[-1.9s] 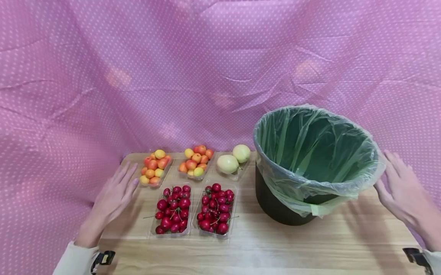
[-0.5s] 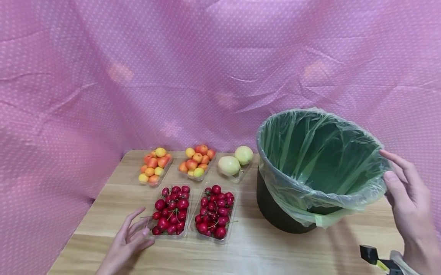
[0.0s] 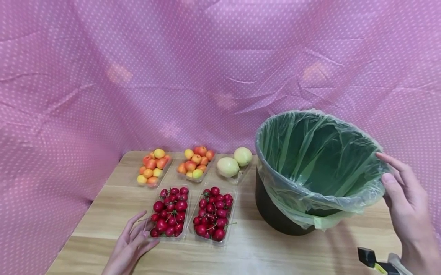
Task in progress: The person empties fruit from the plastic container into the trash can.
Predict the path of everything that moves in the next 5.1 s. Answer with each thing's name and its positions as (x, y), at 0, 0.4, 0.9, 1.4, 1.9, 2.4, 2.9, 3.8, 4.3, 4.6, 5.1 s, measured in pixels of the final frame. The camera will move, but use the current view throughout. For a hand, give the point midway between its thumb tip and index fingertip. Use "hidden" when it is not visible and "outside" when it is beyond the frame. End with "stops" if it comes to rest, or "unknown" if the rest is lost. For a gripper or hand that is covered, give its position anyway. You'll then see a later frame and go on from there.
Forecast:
clear plastic cherry container: (170, 213) (170, 213) (167, 211) (165, 216) (163, 211) (158, 201) (167, 198) (185, 163) (203, 145) (212, 139) (220, 133)
left hand: (145, 221) (150, 221) (143, 217) (138, 214) (134, 213) (133, 206) (138, 200) (155, 164) (170, 144) (176, 137) (187, 130)
right hand: (379, 164) (378, 166) (375, 166) (373, 167) (373, 167) (373, 168) (373, 168) (373, 169) (373, 170) (370, 169) (373, 171)

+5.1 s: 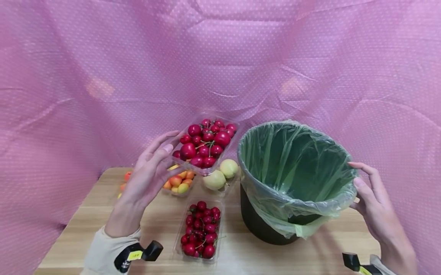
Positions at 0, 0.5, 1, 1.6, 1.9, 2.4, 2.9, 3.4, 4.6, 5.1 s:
clear plastic cherry container: (206, 143) (222, 138) (245, 134) (261, 131) (264, 133) (266, 136) (267, 137) (268, 133) (270, 119) (258, 119)
left hand: (173, 140) (191, 133) (212, 126) (238, 123) (246, 125) (253, 132) (259, 137) (263, 138) (267, 140) (248, 129)

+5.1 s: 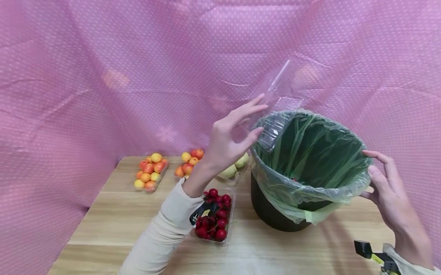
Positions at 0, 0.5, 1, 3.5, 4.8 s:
clear plastic cherry container: (272, 109) (237, 113) (191, 154) (146, 223) (146, 223)
left hand: (261, 119) (203, 128) (156, 162) unknown

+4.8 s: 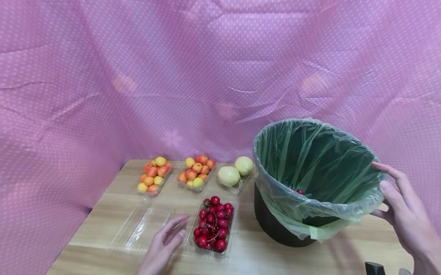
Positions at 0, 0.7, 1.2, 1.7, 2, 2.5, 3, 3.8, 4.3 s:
clear plastic cherry container: (214, 225) (214, 227) (210, 230) (213, 234) (216, 236) (210, 235) (203, 218) (200, 175) (207, 154)
left hand: (185, 222) (192, 228) (186, 221) (190, 224) (192, 227) (183, 227) (175, 212) (169, 175) (176, 157)

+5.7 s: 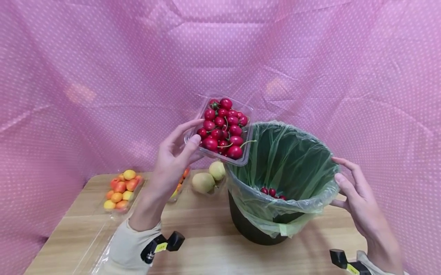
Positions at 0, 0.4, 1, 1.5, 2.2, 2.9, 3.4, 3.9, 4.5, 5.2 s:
clear plastic cherry container: (223, 130) (234, 129) (243, 132) (243, 133) (247, 134) (246, 131) (248, 127) (237, 122) (199, 152) (186, 210)
left hand: (199, 129) (211, 129) (223, 133) (228, 134) (235, 139) (238, 141) (242, 143) (220, 147) (168, 170) (162, 212)

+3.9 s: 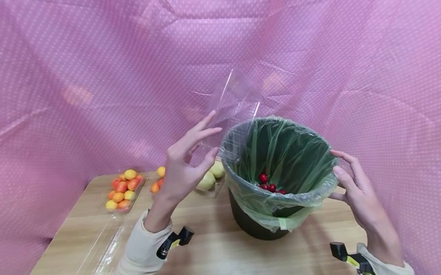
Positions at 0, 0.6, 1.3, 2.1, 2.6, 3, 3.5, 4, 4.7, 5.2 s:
clear plastic cherry container: (107, 246) (107, 246) (107, 246) (107, 246) (107, 246) (107, 246) (107, 246) (107, 246) (107, 246) (117, 251)
clear plastic cherry container: (232, 117) (194, 147) (184, 206) (185, 234) (181, 239) stops
left hand: (214, 142) (164, 166) (161, 208) (159, 225) (155, 228) (152, 229) (93, 200) (79, 189) (90, 194) unknown

